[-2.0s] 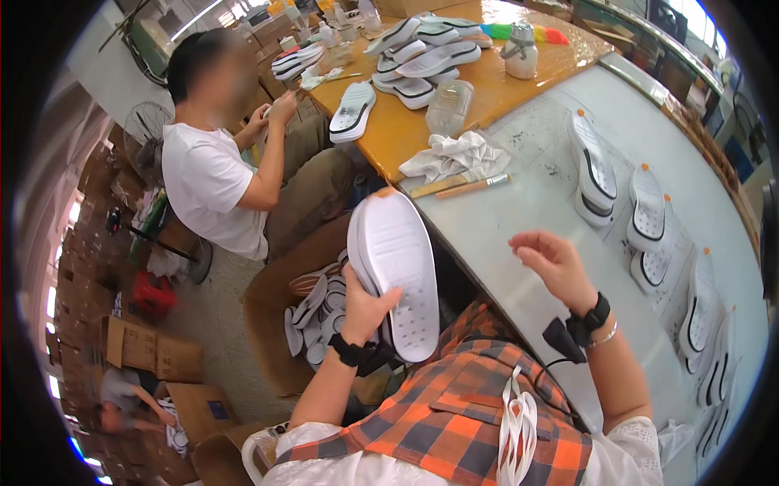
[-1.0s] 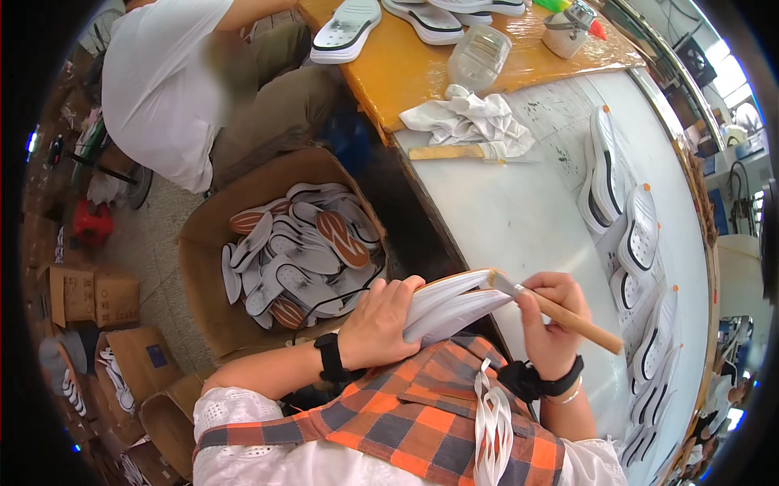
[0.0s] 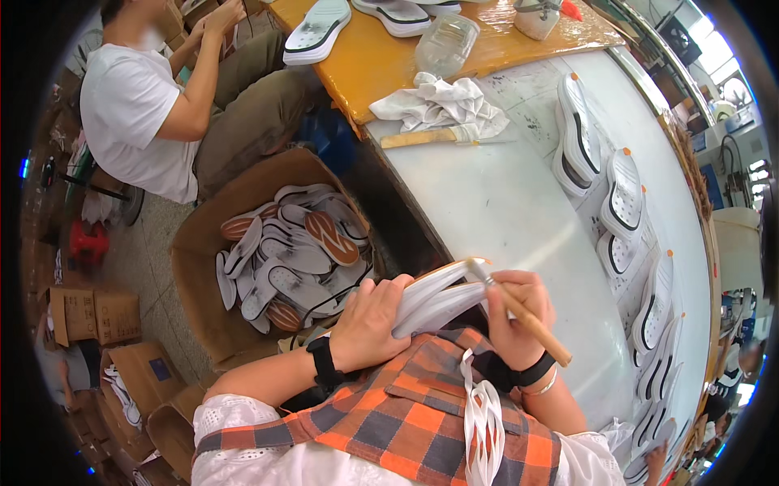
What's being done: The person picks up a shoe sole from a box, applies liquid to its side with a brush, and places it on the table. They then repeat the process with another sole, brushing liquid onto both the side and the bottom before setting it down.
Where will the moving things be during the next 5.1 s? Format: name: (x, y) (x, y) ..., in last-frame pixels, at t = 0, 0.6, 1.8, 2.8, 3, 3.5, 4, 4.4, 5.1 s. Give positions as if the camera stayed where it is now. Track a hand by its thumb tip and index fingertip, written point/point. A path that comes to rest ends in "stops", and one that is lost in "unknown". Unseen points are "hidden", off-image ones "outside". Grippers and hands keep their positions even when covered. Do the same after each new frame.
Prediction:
small wooden-handled brush: (520, 312) (517, 318) (563, 275) (500, 192) stops
pair of white shoe soles: (431, 300) (432, 300) (320, 217) hidden hidden hidden hidden hidden hidden
pair of white shoe soles: (621, 207) (621, 207) (621, 207) (621, 207) (621, 207) (630, 188) (631, 195) (619, 250) (599, 270)
left hand: (409, 334)/(411, 280) (408, 333)/(412, 279) (312, 234)/(307, 192) outside unknown
right hand: (478, 296)/(498, 296) (492, 293)/(505, 295) (548, 263)/(556, 255) (631, 271)/(625, 262) (639, 237)/(629, 232) (633, 201)/(617, 203) (617, 211)/(615, 202) (595, 290)/(585, 275) (580, 328)/(570, 308)

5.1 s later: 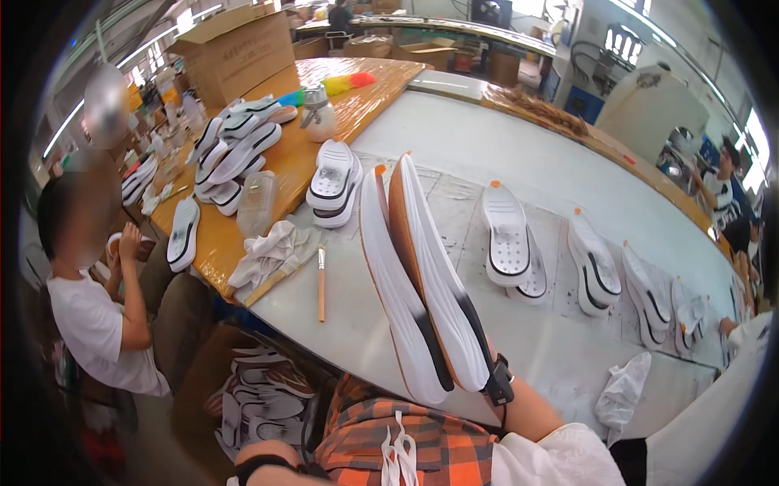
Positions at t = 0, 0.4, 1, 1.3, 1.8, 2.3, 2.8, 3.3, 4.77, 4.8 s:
pair of white shoe soles: (424, 279) (428, 286) (421, 299) (424, 298) (374, 289) (367, 305) (361, 309) (338, 316) (285, 355) (288, 355)
left hand: outside outside (426, 358)/(385, 285) (426, 354)/(381, 283) (325, 255)/(367, 246) (352, 309)/(370, 296) (349, 314)/(369, 302) (335, 317)/(351, 305) (299, 363)/(307, 351) (303, 362)/(310, 351)
right hand: (455, 329)/(439, 321) (455, 346)/(435, 322) (450, 347)/(439, 316) (442, 345)/(431, 311) (442, 302)/(417, 272) (436, 343)/(408, 301) (422, 330)/(396, 299) (389, 409)/(378, 339) (342, 282)/(337, 277) (342, 279)/(338, 275)

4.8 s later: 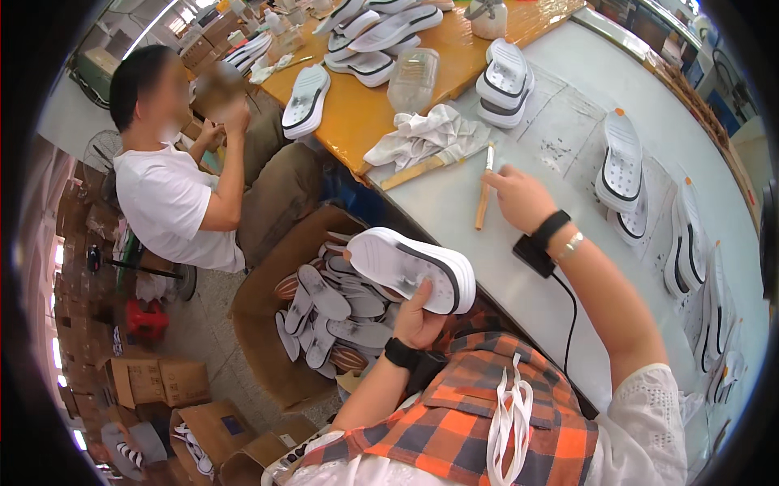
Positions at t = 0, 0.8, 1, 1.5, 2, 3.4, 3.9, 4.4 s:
small wooden-handled brush: (484, 187) (543, 265) (541, 290) (533, 291) (554, 241) (539, 259) (546, 297) (537, 283)
pair of white shoe soles: (411, 270) (427, 274) (426, 276) (428, 275) (427, 277) (426, 283) stops
left hand: (425, 281)/(433, 268) (445, 284)/(453, 274) (446, 285)/(453, 274) (450, 287)/(456, 276) (448, 289)/(453, 277) (446, 295)/(451, 286) stops
right hand: (496, 195)/(491, 188) (518, 291)/(521, 274) (513, 302)/(514, 291) (504, 297)/(504, 287) (528, 247)/(527, 237) (504, 282)/(508, 275) (508, 308)/(509, 298) (497, 300)/(499, 291)

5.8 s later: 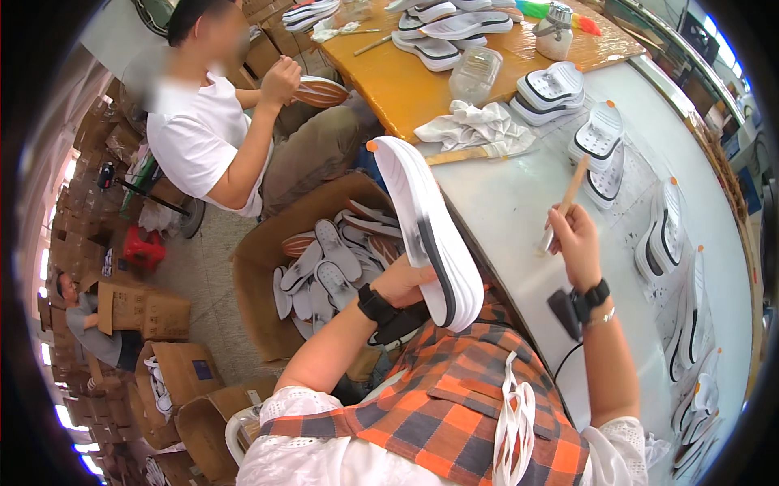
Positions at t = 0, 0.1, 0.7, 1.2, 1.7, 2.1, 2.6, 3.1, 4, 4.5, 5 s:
small wooden-handled brush: (565, 204) (572, 237) (575, 317) (608, 246) (538, 211) (505, 180) stops
pair of white shoe soles: (430, 233) (435, 238) (447, 243) (412, 218) (420, 249) (354, 210) hidden hidden hidden hidden hidden
pair of white shoe soles: (599, 148) (599, 148) (599, 148) (599, 148) (599, 148) (599, 148) (587, 126) (616, 158) (626, 233) (614, 232) (593, 248)
left hand: (437, 273)/(453, 250) (437, 273)/(454, 252) (455, 281)/(466, 256) (420, 246)/(439, 225) (431, 282)/(437, 257) (372, 239)/(371, 230) (478, 220)/(484, 205) (553, 194)/(558, 190) (582, 202)/(591, 201) (540, 235)/(561, 222) (542, 241)/(555, 233)
right hand: (553, 216)/(550, 217) (549, 247)/(549, 238) (522, 323)/(533, 317) (578, 254)/(578, 245) (534, 213)/(536, 216) (595, 193)/(598, 189) (582, 155)/(578, 168) (622, 228)/(608, 215) (655, 262)/(633, 231) (631, 281)/(621, 244) (567, 332)/(589, 254)

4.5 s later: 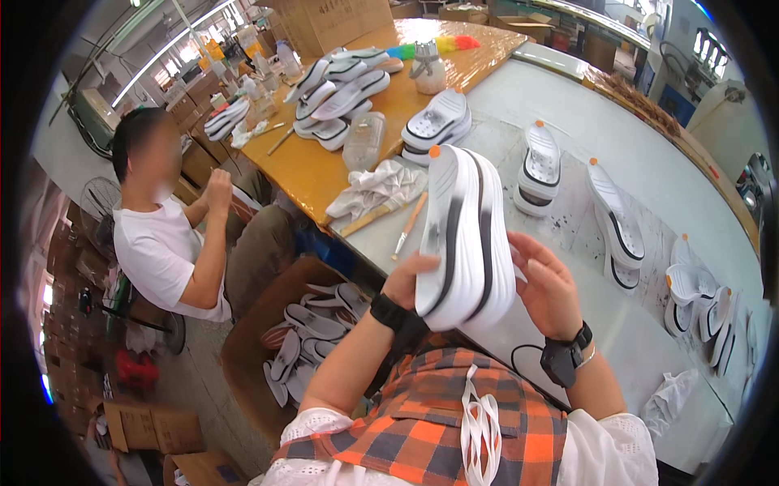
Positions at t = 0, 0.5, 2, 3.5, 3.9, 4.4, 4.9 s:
small wooden-handled brush: (410, 225) (410, 225) (410, 225) (426, 211) (389, 108) (415, 159) (431, 282)
pair of white shoe soles: (465, 238) (462, 259) (429, 296) (322, 327) (335, 323) (340, 314) (367, 334)
left hand: (435, 263)/(458, 243) (446, 266)/(461, 253) (425, 288)/(445, 280) (325, 333)/(320, 314) (326, 327)/(333, 314) (317, 312)/(341, 304) (339, 324)/(369, 316)
right hand: (533, 264)/(514, 237) (487, 334)/(492, 258) (477, 370)/(471, 309) (418, 218)/(426, 215) (375, 121)/(378, 119) (408, 157)/(406, 155) (428, 287)/(426, 286)

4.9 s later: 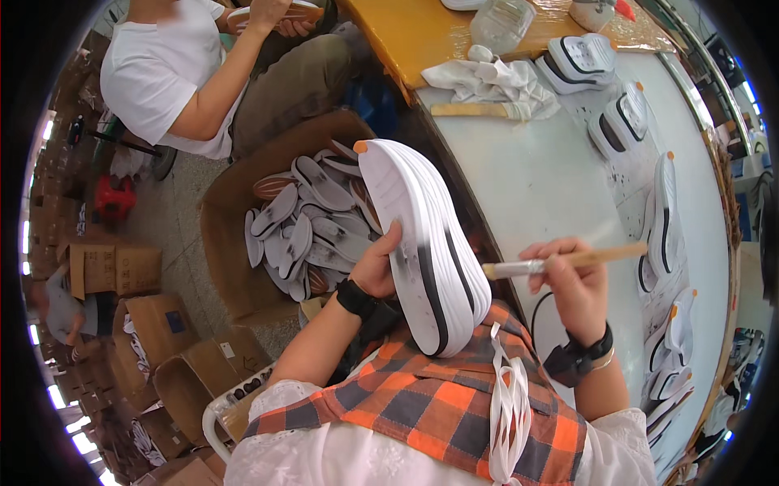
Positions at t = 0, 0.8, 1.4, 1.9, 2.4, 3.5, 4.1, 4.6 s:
small wooden-handled brush: (565, 260) (551, 319) (543, 337) (536, 338) (536, 334) (535, 145) stops
pair of white shoe soles: (424, 247) (432, 265) (424, 273) (418, 281) (422, 284) (291, 182) hidden hidden
pair of white shoe soles: (618, 122) (618, 122) (618, 122) (618, 122) (618, 122) (618, 122) (612, 115) (620, 181)
left hand: (393, 221)/(428, 221) (409, 242)/(444, 234) (392, 252)/(428, 246) (389, 257)/(427, 253) (394, 259)/(433, 257) (275, 213)/(307, 201) (401, 231)/(425, 221) (455, 241)/(482, 235)
right hand: (552, 258)/(548, 253) (506, 336)/(512, 327) (504, 355)/(507, 346) (498, 358)/(501, 349) (491, 355)/(497, 349) (628, 215)/(624, 201) (595, 134)/(591, 143) (641, 273)/(617, 271)

